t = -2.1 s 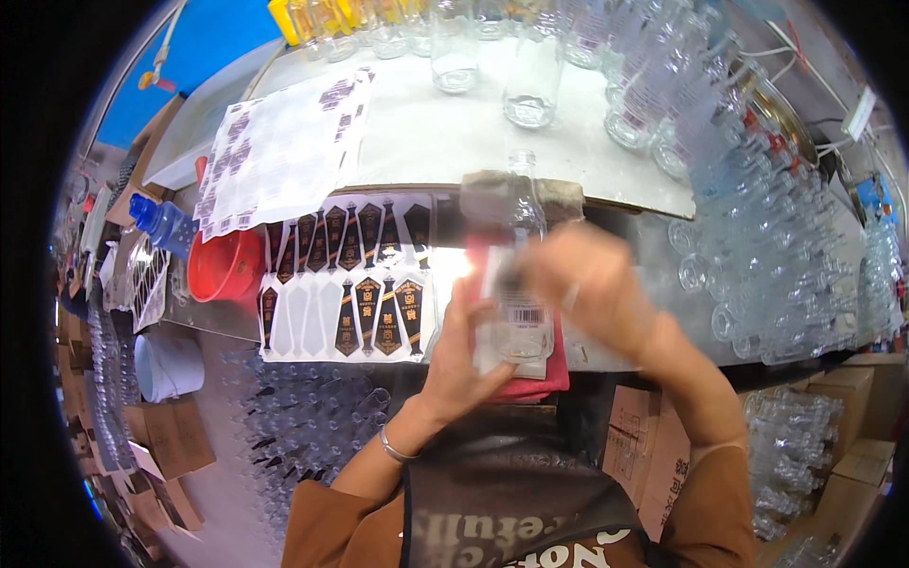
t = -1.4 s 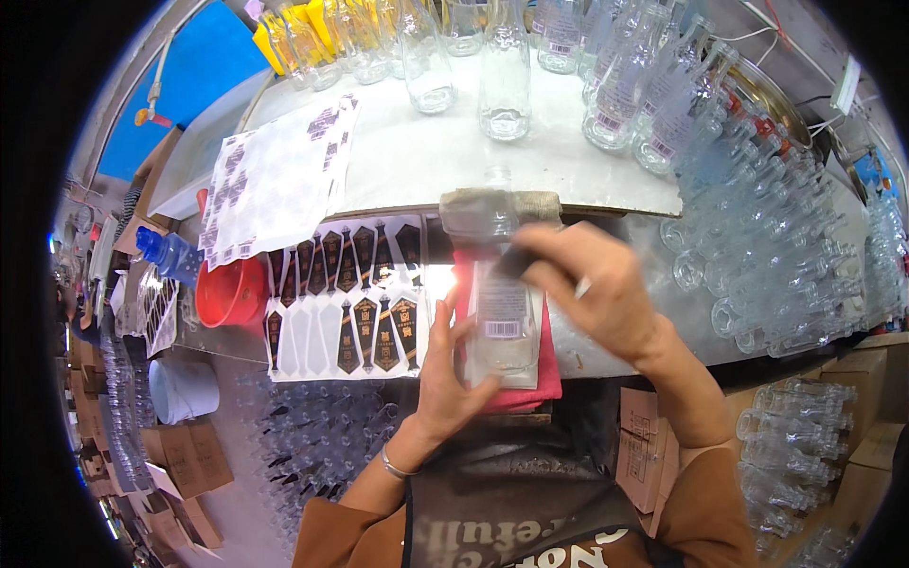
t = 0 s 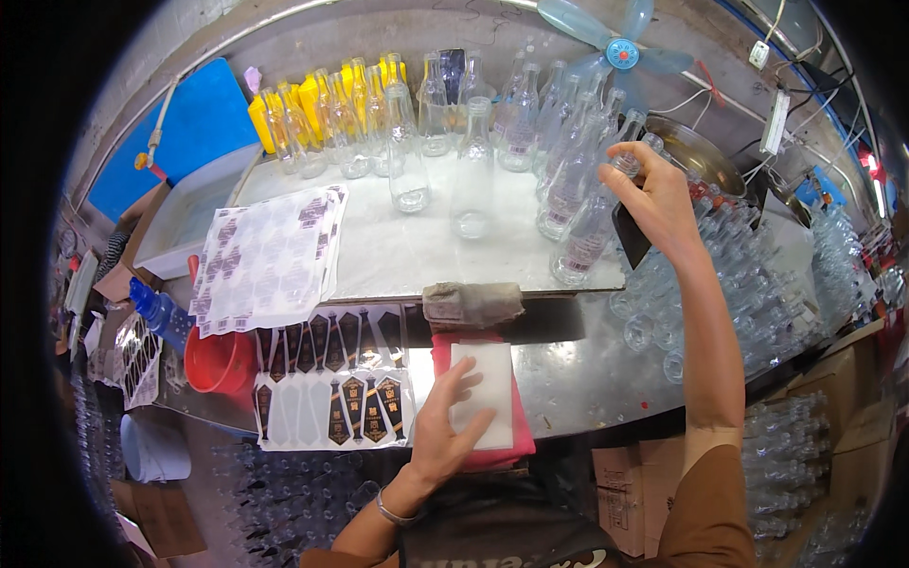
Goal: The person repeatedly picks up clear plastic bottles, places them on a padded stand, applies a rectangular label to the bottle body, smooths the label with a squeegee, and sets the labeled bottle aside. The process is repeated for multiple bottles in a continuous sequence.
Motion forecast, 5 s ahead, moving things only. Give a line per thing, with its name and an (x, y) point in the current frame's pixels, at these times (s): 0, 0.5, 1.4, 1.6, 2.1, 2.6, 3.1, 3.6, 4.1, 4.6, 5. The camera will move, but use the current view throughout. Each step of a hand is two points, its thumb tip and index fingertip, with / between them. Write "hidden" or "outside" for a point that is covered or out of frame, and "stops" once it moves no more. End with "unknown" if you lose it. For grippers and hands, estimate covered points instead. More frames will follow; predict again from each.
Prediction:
clear bottle: (474, 173) (474, 173) (475, 366) (473, 365) (472, 367) (480, 360) (488, 361) (488, 361) (474, 366) stops
black squeegee: (631, 236) (489, 172) (550, 395) hidden hidden hidden (542, 452) (557, 447) (557, 441) (529, 422) (529, 425)
black tie-shaped label: (338, 417) (338, 417) (338, 417) (338, 417) (338, 417) (338, 417) (338, 417) (331, 419) (485, 372) (486, 390) (488, 390)
left hand: (486, 414)/(466, 359) (482, 418)/(474, 372) (473, 405)/(446, 356) (477, 414)/(452, 365) (474, 408)/(450, 364) (479, 412)/(455, 363) (419, 434)/(387, 391) (319, 433)/(327, 432) (488, 403)/(488, 396) (478, 386)/(477, 340) (483, 390)/(478, 339)
right hand: (605, 173)/(614, 157) (464, 113)/(480, 79) (519, 340)/(516, 316) (500, 417)/(501, 374) (504, 430)/(503, 390) (502, 426)/(511, 382) (529, 418)/(530, 383) (547, 409)/(540, 390) (539, 397)/(531, 384) (492, 377)/(491, 345) (493, 381)/(492, 347)

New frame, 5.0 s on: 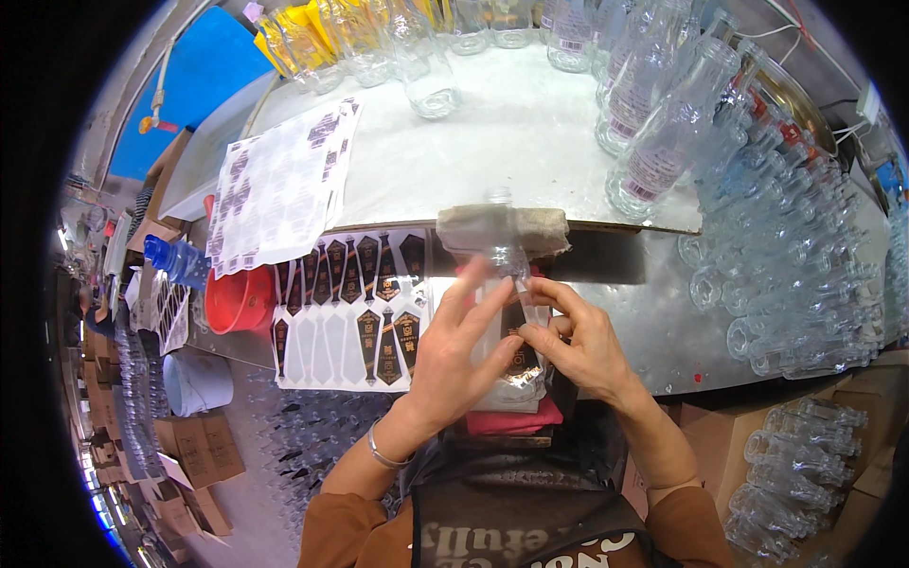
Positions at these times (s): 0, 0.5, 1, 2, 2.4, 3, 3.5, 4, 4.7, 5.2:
black squeegee: (562, 389) (562, 384) (571, 418) (561, 420) (561, 421) (567, 413) (567, 412) (589, 334) (527, 230) (562, 346)
left hand: (512, 341)/(509, 279) (511, 337)/(505, 276) (504, 374)/(476, 297) (501, 362)/(479, 295) (497, 357)/(479, 296) (489, 351)/(476, 295) (490, 349)/(476, 294) (499, 311)/(495, 261) (502, 313)/(469, 244) (496, 262)/(506, 266)
right hand: (526, 330)/(531, 284) (526, 328)/(530, 281) (538, 364)/(537, 319) (528, 358)/(536, 316) (527, 356)/(535, 312) (542, 342)/(532, 314) (540, 343)/(536, 310) (609, 293)/(581, 296) (537, 226)/(526, 195) (546, 276)/(522, 247)

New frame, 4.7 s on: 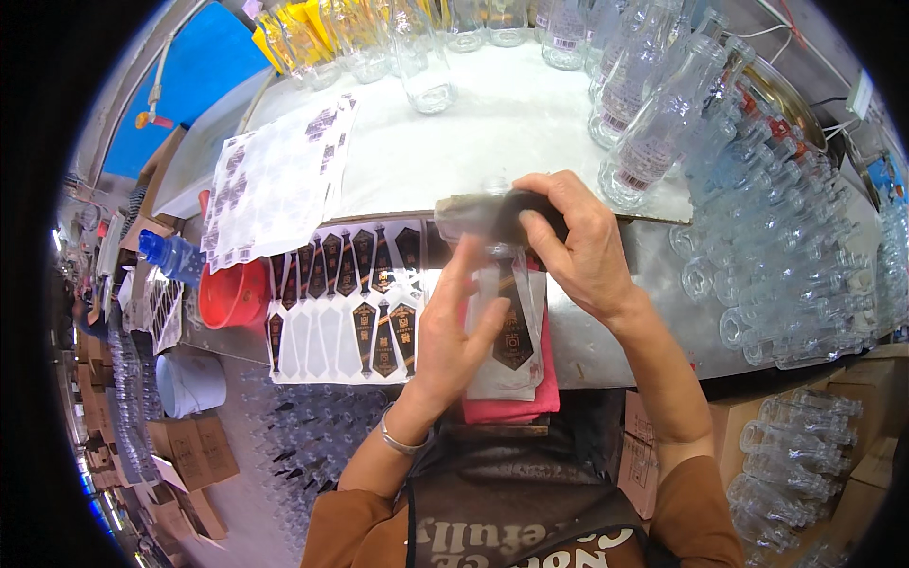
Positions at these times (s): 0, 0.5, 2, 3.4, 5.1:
black squeegee: (523, 219) (559, 332) (559, 328) (529, 224) (517, 294)
left hand: (498, 302)/(465, 234) (492, 251)/(501, 257) (500, 273)/(502, 252) (496, 258)/(506, 250) (496, 234)/(505, 258)
right hand: (533, 215)/(522, 185) (541, 264)/(518, 235) (543, 281)/(508, 244) (535, 213)/(521, 185) (538, 327)/(516, 321)

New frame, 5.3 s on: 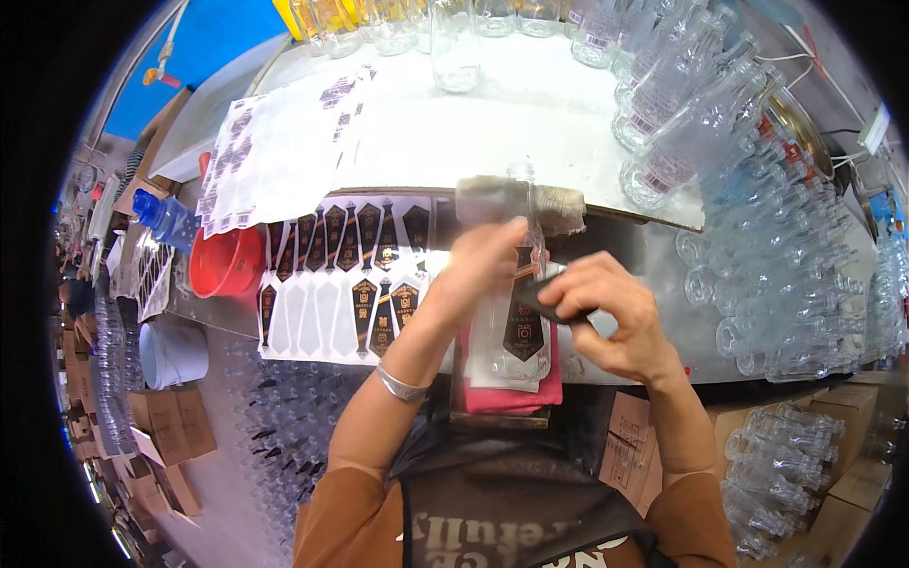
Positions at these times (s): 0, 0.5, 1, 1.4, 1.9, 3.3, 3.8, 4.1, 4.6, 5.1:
black squeegee: (551, 298) (516, 363) (518, 326) (540, 318) (556, 252) (586, 323) (572, 341) (571, 346) (580, 276) (569, 363)
left hand: (517, 216)/(520, 243) (456, 238)/(469, 232) (456, 302)/(452, 262) (502, 332)/(479, 277) (507, 349)/(478, 281) (536, 309)/(524, 231) (530, 319)/(515, 238) (533, 322)/(510, 242) (512, 379)/(482, 289) (513, 377)/(490, 296)
right hand: (579, 319)/(564, 307) (553, 358)/(535, 348) (543, 365)/(534, 353) (572, 336)/(565, 323) (570, 237)/(559, 203) (583, 244)/(563, 230) (559, 285)/(535, 234) (556, 287)/(536, 241) (599, 253)/(582, 241) (589, 357)/(568, 347)

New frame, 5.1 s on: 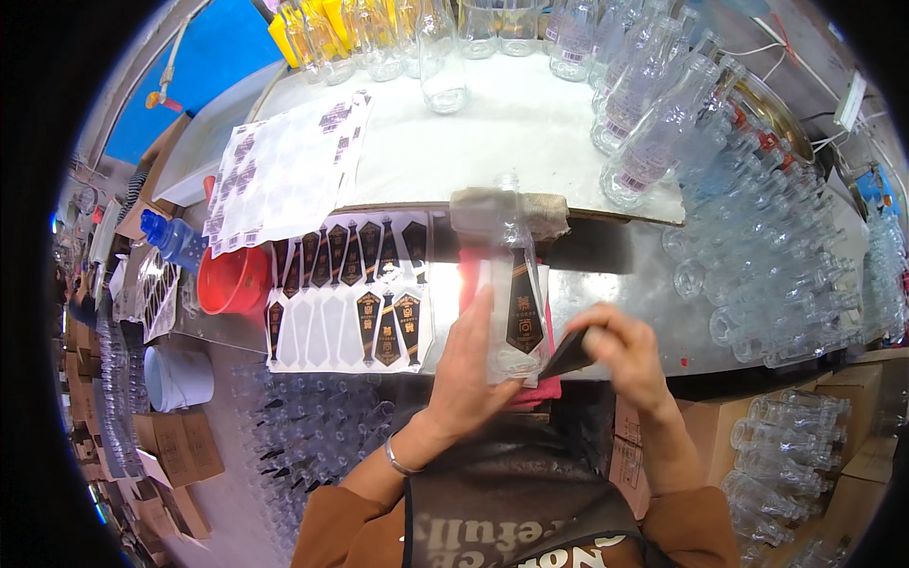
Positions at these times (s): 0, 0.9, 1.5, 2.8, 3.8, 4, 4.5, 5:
black squeegee: (567, 355) (564, 327) (563, 317) (570, 326) (612, 388) (610, 386) (611, 394) (610, 398)
right hand: (585, 349)/(564, 339) (526, 260)/(525, 266) (519, 251)/(526, 267) (584, 314)/(567, 310) (591, 323)/(596, 302) (588, 318)/(594, 297) (589, 328)/(595, 305) (588, 335)/(592, 310)

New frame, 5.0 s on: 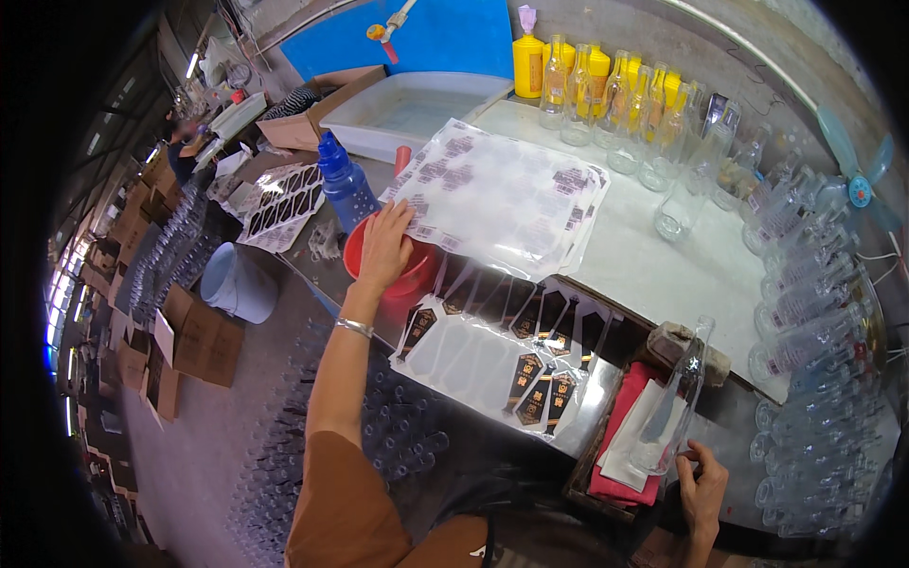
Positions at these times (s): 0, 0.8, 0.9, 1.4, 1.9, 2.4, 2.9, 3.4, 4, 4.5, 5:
black squeegee: (673, 517) hidden hidden hidden (664, 483) (658, 477) (671, 467) (688, 426) (686, 364) (658, 421) (644, 486)
clear barcode label: hidden (671, 371) (680, 398) (661, 415) (660, 417) (658, 416) (663, 420) (665, 422) (663, 420) (664, 420) (645, 416)
left hand: (404, 238)/(409, 213) (639, 388)/(656, 376) (653, 411)/(674, 402) (647, 432)/(675, 398) (648, 420)/(668, 387) (647, 428)/(670, 392) (647, 430)/(670, 392) (648, 433)/(670, 395) (622, 464)/(637, 386) (625, 466)/(629, 393) (605, 459)/(620, 386)
right hand: (681, 463)/(691, 445) (637, 472)/(678, 432) (636, 473)/(677, 432) (631, 470)/(674, 429) (675, 432)/(671, 413) (664, 426)/(667, 403) (699, 413)/(680, 404) (699, 418)/(702, 396) (694, 387)/(698, 370) (674, 430)/(677, 422) (658, 468)/(663, 456)

